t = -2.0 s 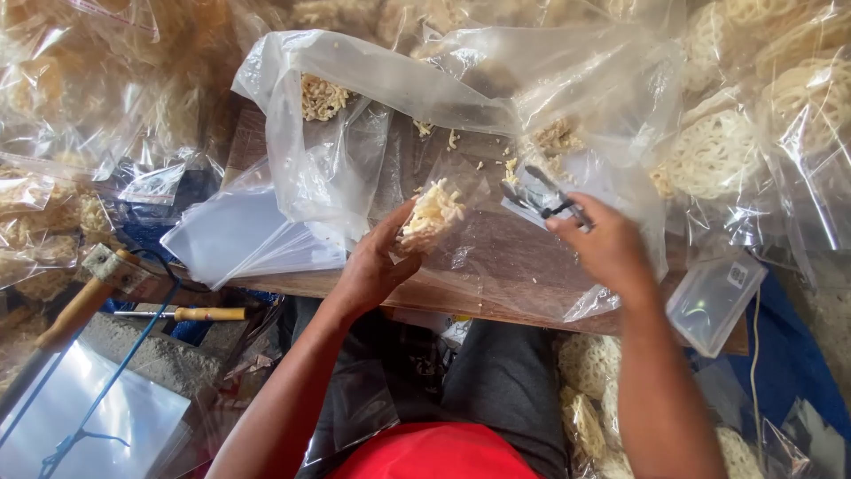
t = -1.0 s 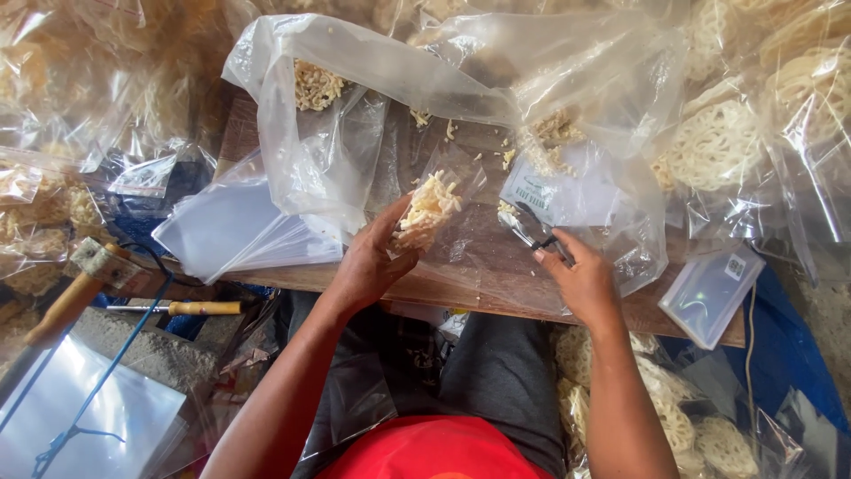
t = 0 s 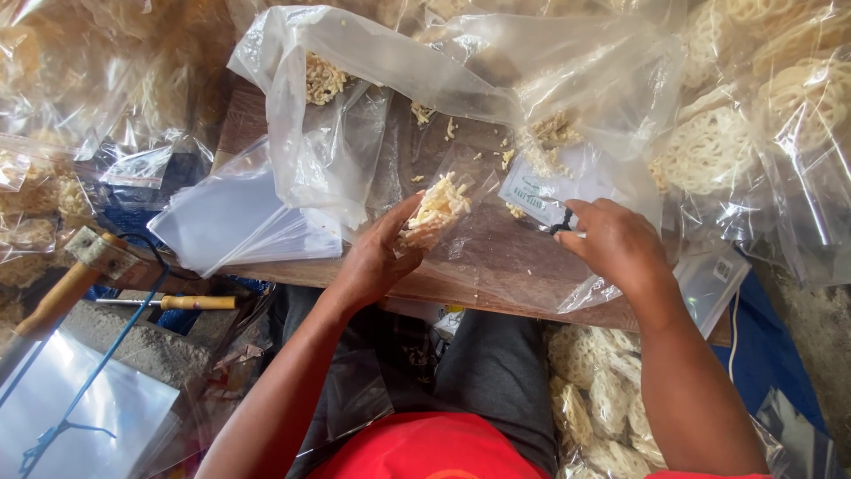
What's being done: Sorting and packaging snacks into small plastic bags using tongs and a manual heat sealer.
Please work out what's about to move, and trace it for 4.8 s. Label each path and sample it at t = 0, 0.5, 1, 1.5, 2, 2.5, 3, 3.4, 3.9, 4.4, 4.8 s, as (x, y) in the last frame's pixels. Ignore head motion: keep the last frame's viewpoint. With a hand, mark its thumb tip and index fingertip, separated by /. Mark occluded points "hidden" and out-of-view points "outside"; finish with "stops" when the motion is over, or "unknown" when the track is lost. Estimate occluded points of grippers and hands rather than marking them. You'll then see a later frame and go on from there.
metal tongs: (558, 221) (548, 214) (561, 189) (528, 183) (480, 211) stops
small clear snack bag: (436, 213) (436, 212) (446, 216) (410, 213) (372, 252) (240, 335) (109, 412) (46, 464) outside (5, 461) outside
left hand: (422, 253)/(424, 193) (422, 254)/(423, 194) (422, 259)/(429, 198) (425, 263)/(414, 195) (384, 295)/(349, 225) (201, 323)/(188, 316) (33, 430)/(31, 445) outside outside outside outside
right hand: (566, 238)/(573, 206) (565, 227)/(565, 209) (594, 219)/(579, 177) (535, 213)/(549, 179) (378, 225)/(386, 214) (258, 272)/(252, 271) (109, 346)/(134, 334) (47, 411)/outside outside outside outside

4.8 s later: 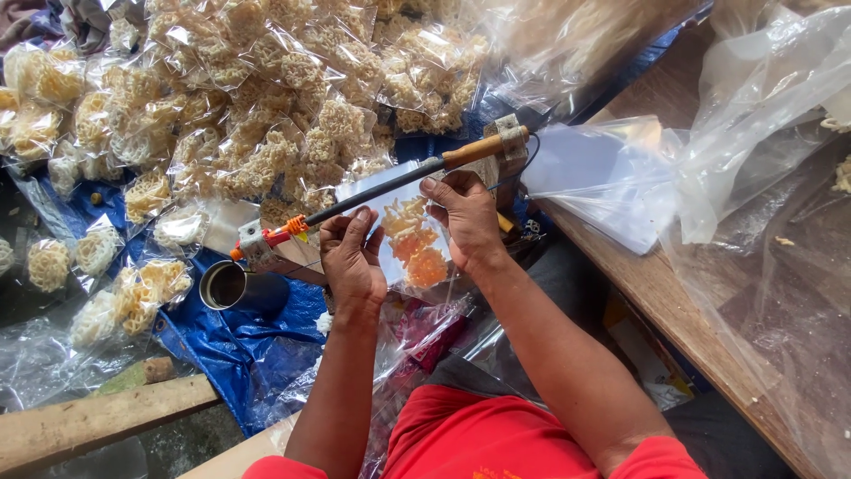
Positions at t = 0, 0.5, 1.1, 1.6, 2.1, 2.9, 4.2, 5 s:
small clear snack bag: (416, 243) (437, 250) (679, 443) outside hidden hidden hidden hidden
left hand: (361, 212)/(343, 222) (382, 231)/(361, 238) (673, 411)/(679, 403) outside/(813, 462) (524, 285)/(560, 281) (583, 448)/(580, 432) (654, 199)/(642, 181) (662, 171)/(670, 150)
right hand: (425, 180)/(448, 183) (453, 194)/(475, 194) (695, 418)/(695, 413) outside outside outside/(606, 474) outside/(622, 452) outside/(624, 452)

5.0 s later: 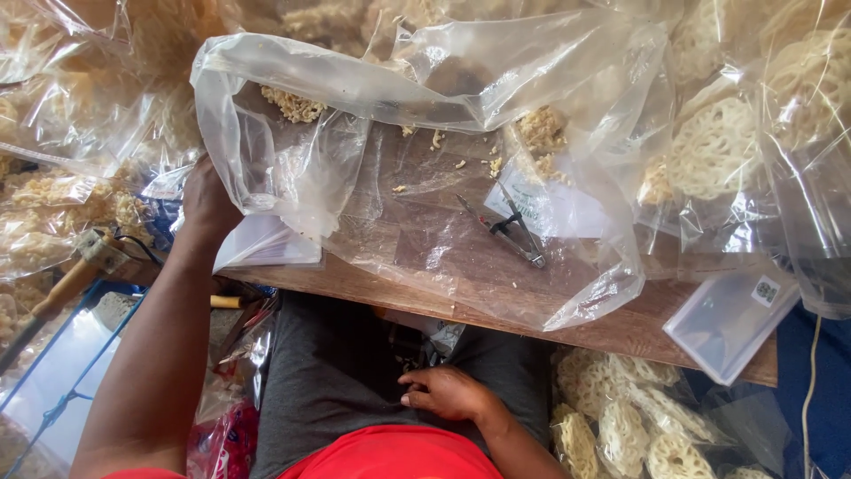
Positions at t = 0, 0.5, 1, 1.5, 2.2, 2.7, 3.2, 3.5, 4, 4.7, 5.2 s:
metal tongs: (507, 226) (507, 226) (507, 226) (465, 213) (400, 141) (487, 223) (489, 219) (522, 246) (515, 253) (470, 267) (444, 271)
small clear snack bag: hidden (264, 298) (397, 410) (332, 399) (302, 371) (348, 332) (349, 258) (374, 265) (388, 272) (388, 290) (378, 386)
round rice cracker: (295, 104) (295, 104) (295, 104) (295, 104) (340, 114) (433, 185) (429, 188) (436, 227) (431, 249) (392, 288) (387, 379)
left hand: (249, 174)/(241, 156) (238, 342)/(230, 321) (365, 398)/(376, 402) (308, 371)/(319, 371) (271, 340)/(290, 347) (346, 294)/(343, 295) (359, 249)/(339, 241) (377, 265)/(358, 261) (389, 277)/(370, 262) (382, 268)/(393, 267) (360, 351)/(382, 356)
right hand: (408, 402)/(404, 382) (398, 406)/(386, 377) (473, 270)/(499, 238) (454, 232)/(473, 200) (399, 168)/(406, 150) (486, 247)/(497, 232) (501, 246)/(501, 225) (530, 287)/(535, 242) (530, 284)/(528, 240) (491, 286)/(467, 262) (452, 289)/(443, 254)

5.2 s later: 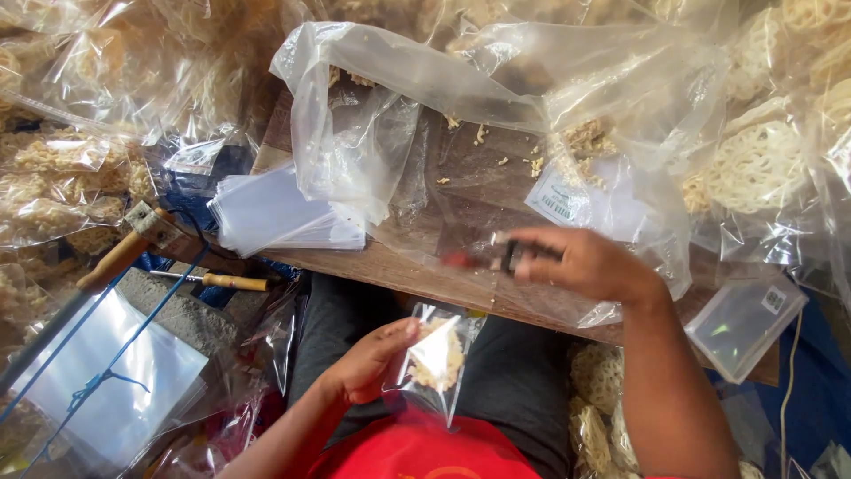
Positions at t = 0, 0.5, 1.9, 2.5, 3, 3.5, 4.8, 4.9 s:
metal tongs: (499, 257) hidden (560, 254) (528, 254) (555, 257) (515, 243) (536, 277) (535, 286)
small clear snack bag: (433, 362) (376, 347) (398, 307) (429, 237) (428, 247) (416, 251) (454, 299) (460, 305)
large clear plastic bag: (489, 157) (509, 103) (486, 147) stops
round rice cracker: (436, 357) (374, 339) (396, 289) (428, 233) (424, 248) (414, 252) (449, 307) (454, 313)
round rice cracker: hidden hidden (511, 238) (511, 238) (511, 238) (484, 233) (435, 309) (455, 316)
left hand: (417, 328)/(435, 334) (342, 326)/(371, 320) (396, 319)/(394, 275) (423, 261)/(409, 207) (416, 271)/(413, 225) (410, 279)/(405, 233) (442, 328)/(453, 279) (449, 322)/(461, 279)
right hand: (524, 271)/(506, 240) outside (560, 273)/(574, 233) (542, 273)/(546, 256) (579, 278)/(578, 268) (533, 266)/(533, 249) (565, 300)/(545, 261) (564, 311)/(542, 264)

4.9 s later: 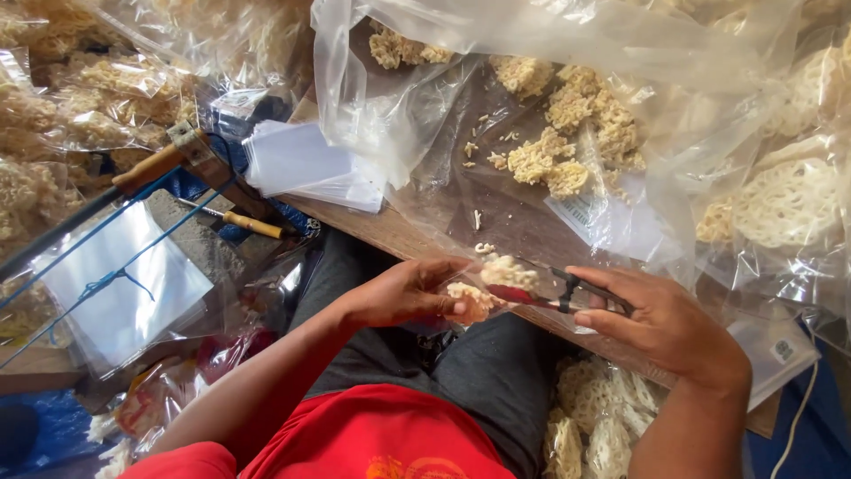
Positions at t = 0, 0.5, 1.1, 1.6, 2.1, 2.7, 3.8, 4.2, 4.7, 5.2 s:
metal tongs: (556, 291) (564, 313) (558, 233) (524, 289) (556, 265) (512, 232) (610, 181) (631, 202) (642, 225) (698, 234)
small clear snack bag: (475, 295) (484, 296) (394, 339) (366, 319) (362, 316) (365, 257) (479, 176) (482, 184) (522, 206) (529, 205)
round rice cracker: (468, 301) (478, 305) (384, 374) (369, 354) (366, 352) (371, 301) (462, 184) (473, 189) (492, 215) (496, 218)
round rice cracker: (507, 273) (525, 286) (405, 327) (362, 297) (357, 295) (339, 217) (500, 145) (511, 153) (551, 204) (558, 207)
rice cracker piece: hidden hidden hidden hidden hidden hidden (572, 126) (567, 144) (562, 195) (561, 192)
left hand: (461, 309)/(480, 271) (472, 321)/(487, 278) (377, 356)/(402, 307) (369, 349)/(371, 285) (361, 354)/(366, 291) (364, 295)/(365, 230) (441, 220)/(455, 159) (440, 224)/(467, 163) (459, 238)/(504, 186) (469, 250)/(507, 180)
right hand: (581, 323)/(568, 271) (593, 337)/(575, 299) (560, 254)/(575, 214) (526, 317)/(536, 271) (573, 294)/(576, 266) (505, 248)/(536, 220) (606, 207)/(627, 190) (646, 233)/(678, 180) (670, 253)/(679, 203) (708, 280)/(747, 212)

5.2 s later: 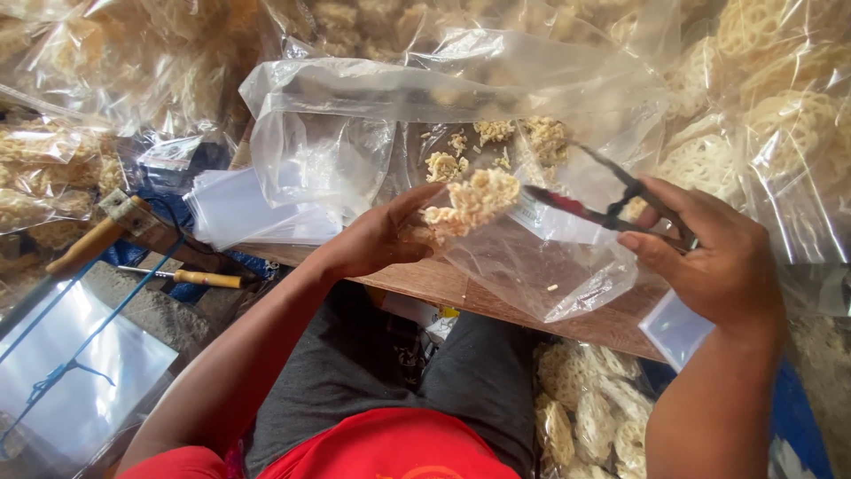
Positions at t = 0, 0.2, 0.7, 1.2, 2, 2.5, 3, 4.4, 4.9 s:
metal tongs: (612, 204) (580, 216) (545, 208) (536, 215) (518, 231) stops
small clear snack bag: (468, 206) (473, 212) (423, 237) (415, 251) (400, 329) (378, 354) (345, 313) (94, 372) (100, 364)
round rice cracker: (441, 224) (447, 231) (409, 264) (407, 283) (391, 344) (382, 379) (347, 340) hidden (133, 371)
round rice cracker: (465, 204) (467, 212) (419, 241) (412, 248) hidden hidden hidden hidden hidden
rice cracker piece: (495, 189) (497, 193) (434, 215) (424, 220) (400, 324) (372, 331) (342, 294) hidden hidden
left hand: (423, 258)/(444, 187) (428, 268)/(447, 197) (419, 284)/(421, 220) (429, 255)/(419, 244) (409, 338)/(411, 302) (385, 335)/(391, 322) (327, 282)/(317, 255) (27, 392)/(18, 387) outside
right hand: (628, 242)/(644, 178) (587, 240)/(601, 187) (546, 232)/(573, 205) (538, 241)/(555, 219) (429, 314)/(425, 310) (390, 347)/(387, 333) (361, 275)/(360, 271) (90, 325)/(74, 321) (48, 292)/(87, 275)

